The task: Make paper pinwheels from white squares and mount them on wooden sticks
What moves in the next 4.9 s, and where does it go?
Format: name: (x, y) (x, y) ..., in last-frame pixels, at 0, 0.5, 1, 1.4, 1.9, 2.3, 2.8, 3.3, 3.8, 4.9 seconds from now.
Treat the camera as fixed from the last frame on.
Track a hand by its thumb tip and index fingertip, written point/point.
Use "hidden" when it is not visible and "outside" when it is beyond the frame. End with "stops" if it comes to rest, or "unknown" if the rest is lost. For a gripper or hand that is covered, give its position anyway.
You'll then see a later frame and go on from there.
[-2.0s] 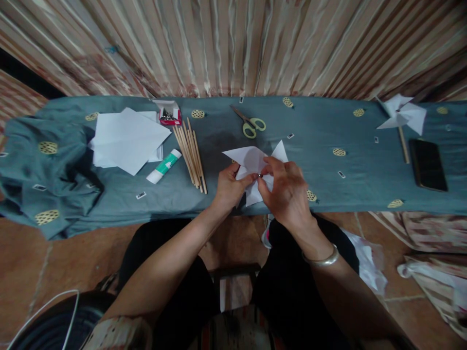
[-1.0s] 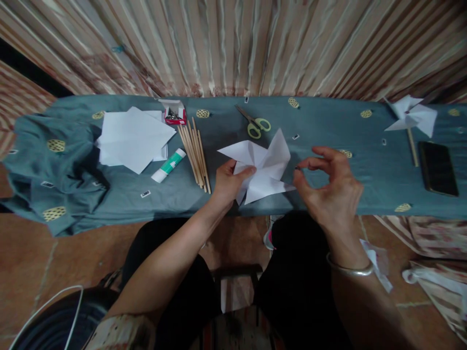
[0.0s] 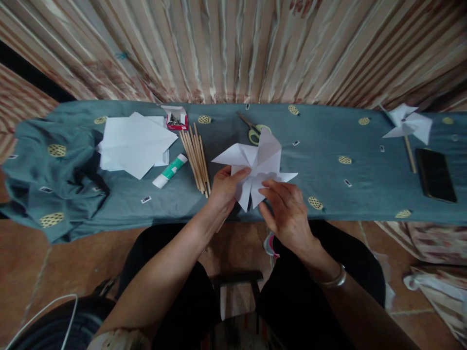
white paper pinwheel: (255, 170) (261, 167) (261, 167) (261, 167) (260, 167) (245, 161) (248, 160) (248, 163) (259, 162) (258, 163)
left hand: (255, 170)/(250, 166) (261, 172)/(253, 169) (262, 173)/(255, 168) (263, 174)/(257, 168) (260, 172)/(254, 166) (247, 164)/(239, 157) (249, 165)/(240, 159) (249, 165)/(242, 159) (256, 166)/(254, 162) (259, 169)/(255, 167)
right hand: (263, 201)/(258, 193) (269, 186)/(265, 180) (268, 181)/(268, 179) (267, 181)/(267, 180) (271, 186)/(270, 181) (333, 174)/(328, 174) (290, 184)/(286, 184) (303, 186)/(298, 183) (267, 181)/(261, 181) unknown

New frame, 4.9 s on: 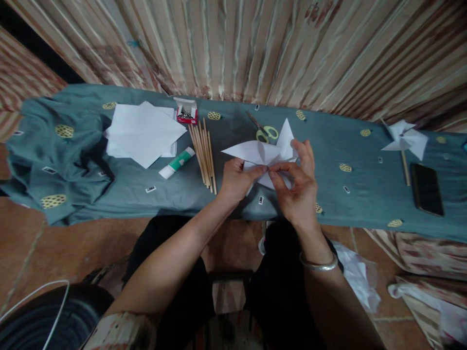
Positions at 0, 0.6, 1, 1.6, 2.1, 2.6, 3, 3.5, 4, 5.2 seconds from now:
white paper pinwheel: (266, 161) (266, 163) (267, 163) (267, 164) (267, 164) (266, 165) (267, 164) (267, 166) (270, 169) (269, 171)

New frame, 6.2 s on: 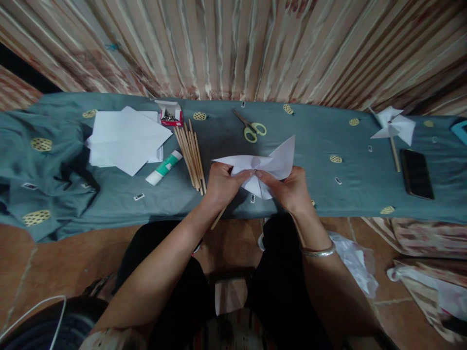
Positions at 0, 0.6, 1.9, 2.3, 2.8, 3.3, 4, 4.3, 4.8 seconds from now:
white paper pinwheel: (255, 169) (256, 169) (289, 223) (282, 236) (276, 240) (280, 243) (282, 239) (279, 236) (282, 235)
wooden stick: (218, 218) (218, 218) (283, 185) (284, 191) (275, 193) (278, 197) (267, 203) (259, 203) (236, 198)
left hand: (254, 171)/(248, 174) (256, 175)/(253, 168) (295, 188)/(286, 187) (295, 194)/(284, 196) (286, 198)/(277, 199) (290, 207)/(284, 200) (283, 189)/(279, 204) (281, 187)/(278, 196) (242, 173)/(251, 172)
right hand: (254, 173)/(256, 174) (256, 173)/(257, 173) (307, 222)/(301, 211) (298, 238)/(292, 226) (295, 240)/(284, 227) (299, 240)/(288, 227) (298, 235)/(290, 224) (296, 234)/(287, 222) (300, 234)/(290, 223)

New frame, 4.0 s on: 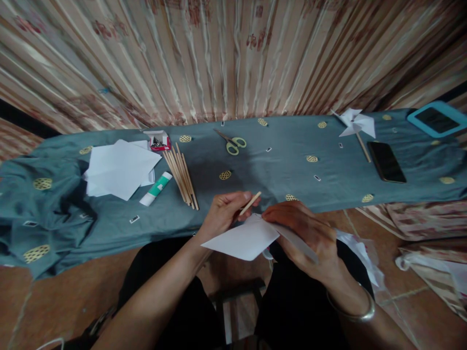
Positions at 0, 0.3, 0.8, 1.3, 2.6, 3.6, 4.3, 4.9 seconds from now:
wooden stick: (247, 207) (241, 209) (221, 207) (238, 197) (247, 205) (252, 210) stops
left hand: (256, 193)/(259, 207) (256, 192)/(258, 200) (223, 185)/(231, 182) (239, 198)/(244, 200) (251, 206)/(249, 210) (252, 211)/(255, 210) stops
right hand: (272, 231)/(263, 222) (270, 230)/(261, 221) (275, 230)/(264, 221) (271, 234)/(263, 224) (264, 224)/(253, 217) (264, 224)/(252, 217) (260, 219)/(252, 218) (259, 219)/(254, 219)

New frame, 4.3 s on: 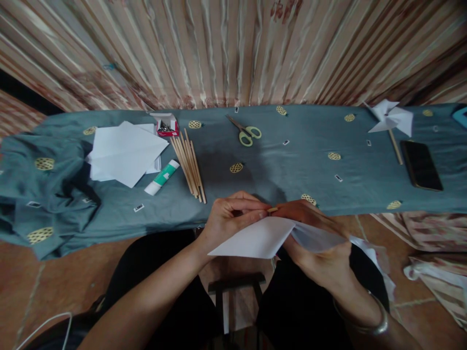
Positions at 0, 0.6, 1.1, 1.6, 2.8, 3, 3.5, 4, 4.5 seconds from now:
white paper pinwheel: (276, 236) (277, 237) (276, 235) (275, 237) (275, 224) (267, 209) (268, 206) (263, 204) (260, 201)
left hand: (268, 215)/(272, 210) (267, 215)/(272, 212) (268, 214)/(271, 210) (268, 213)/(270, 210) (268, 211)/(269, 209) (267, 209)/(266, 205) (267, 204)/(265, 203) (261, 205)/(257, 208) (263, 200)/(262, 205)
right hand: (279, 222)/(272, 221) (278, 222)/(272, 222) (280, 222)/(267, 220) (281, 225)/(269, 218) (274, 220)/(269, 217) (266, 211)/(270, 216) (266, 208)/(268, 194) (263, 206)/(264, 209) (262, 203)/(264, 211)

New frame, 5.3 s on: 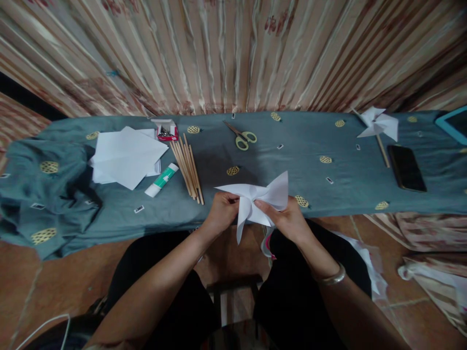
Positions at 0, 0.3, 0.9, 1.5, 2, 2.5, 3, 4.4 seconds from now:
white paper pinwheel: (254, 200) (253, 200) (257, 200) (257, 202) (257, 202) (262, 200) (277, 186) (258, 133)
wooden stick: hidden hidden hidden hidden hidden hidden (252, 201) (239, 185)
left hand: (257, 202)/(254, 207) (257, 201)/(255, 205) (254, 203)/(256, 209) (252, 202)/(248, 210) (251, 202)/(251, 210) (254, 203)/(257, 209) (249, 206)/(251, 207) (250, 175)/(245, 168)
right hand: (256, 203)/(259, 210) (254, 203)/(256, 205) (257, 202)/(261, 206) (257, 203)/(265, 210) (257, 203)/(262, 209) (261, 203)/(264, 210) (279, 189)/(275, 191) (261, 191)/(256, 187)

